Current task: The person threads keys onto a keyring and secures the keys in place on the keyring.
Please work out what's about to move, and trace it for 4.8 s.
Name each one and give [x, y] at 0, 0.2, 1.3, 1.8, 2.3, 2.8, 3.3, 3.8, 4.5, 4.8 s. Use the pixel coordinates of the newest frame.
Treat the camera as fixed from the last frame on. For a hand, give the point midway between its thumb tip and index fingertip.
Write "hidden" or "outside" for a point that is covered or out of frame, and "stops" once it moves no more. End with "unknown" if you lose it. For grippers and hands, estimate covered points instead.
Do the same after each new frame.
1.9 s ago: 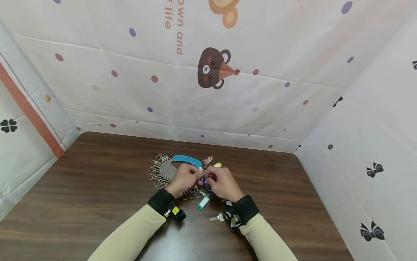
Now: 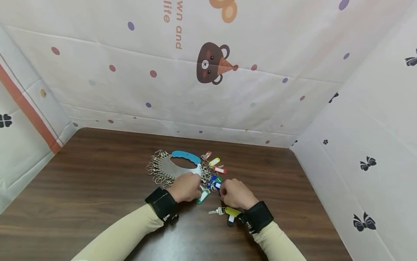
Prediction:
key with black tag: hidden hidden [215, 189] [207, 188] stops
left hand: [196, 194] [195, 194] [198, 195] [200, 185] [200, 184] [198, 181] [198, 177] [199, 176] [200, 176] [203, 181]
right hand: [222, 201] [221, 193] [211, 183] [203, 185] [200, 183] [202, 182] stops

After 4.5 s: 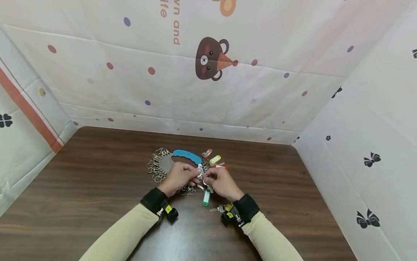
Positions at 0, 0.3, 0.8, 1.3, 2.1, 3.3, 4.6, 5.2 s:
right hand: [203, 181] [202, 178] [205, 173] [201, 174] [205, 172] [200, 173] [202, 177] [202, 179]

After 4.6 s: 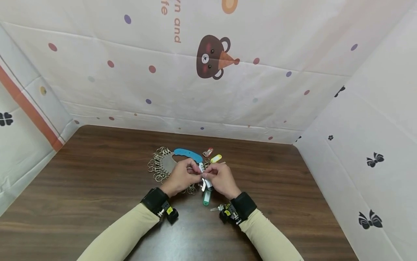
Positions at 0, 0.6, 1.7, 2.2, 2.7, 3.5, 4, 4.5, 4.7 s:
key with black tag: [207, 183] [208, 183] [205, 184] [202, 186] [202, 186] [203, 193] [206, 192] stops
left hand: [200, 177] [204, 178] [203, 178] [202, 176] [200, 178] [198, 180] [195, 184] [191, 200] [191, 200]
right hand: [203, 176] [203, 178] [203, 178] [201, 185] [202, 183] [200, 188] [215, 185] [212, 195] [216, 207]

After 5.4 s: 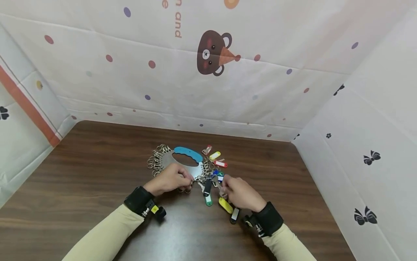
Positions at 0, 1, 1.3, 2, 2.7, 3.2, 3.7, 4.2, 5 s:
key with yellow tag: [225, 204] [204, 192] [204, 193] [202, 196] [207, 202] [202, 202] [203, 204] [196, 195] [204, 187]
left hand: [190, 186] [192, 182] [192, 182] [193, 178] [197, 179] [195, 179] [196, 181] [195, 182] [197, 178]
right hand: [224, 193] [209, 193] [209, 194] [206, 191] [205, 190] [205, 192] [205, 196] [209, 197] [204, 181]

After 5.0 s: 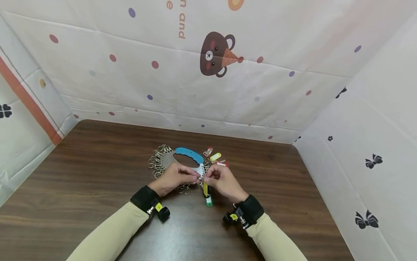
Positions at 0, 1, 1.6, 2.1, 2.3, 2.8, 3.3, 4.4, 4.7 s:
left hand: [198, 179] [199, 177] [200, 180] [199, 185] [198, 186] [196, 186] [200, 180] [190, 182] [198, 181]
right hand: [205, 181] [204, 180] [201, 180] [201, 179] [202, 178] [198, 179] [200, 181] [194, 190] [198, 186]

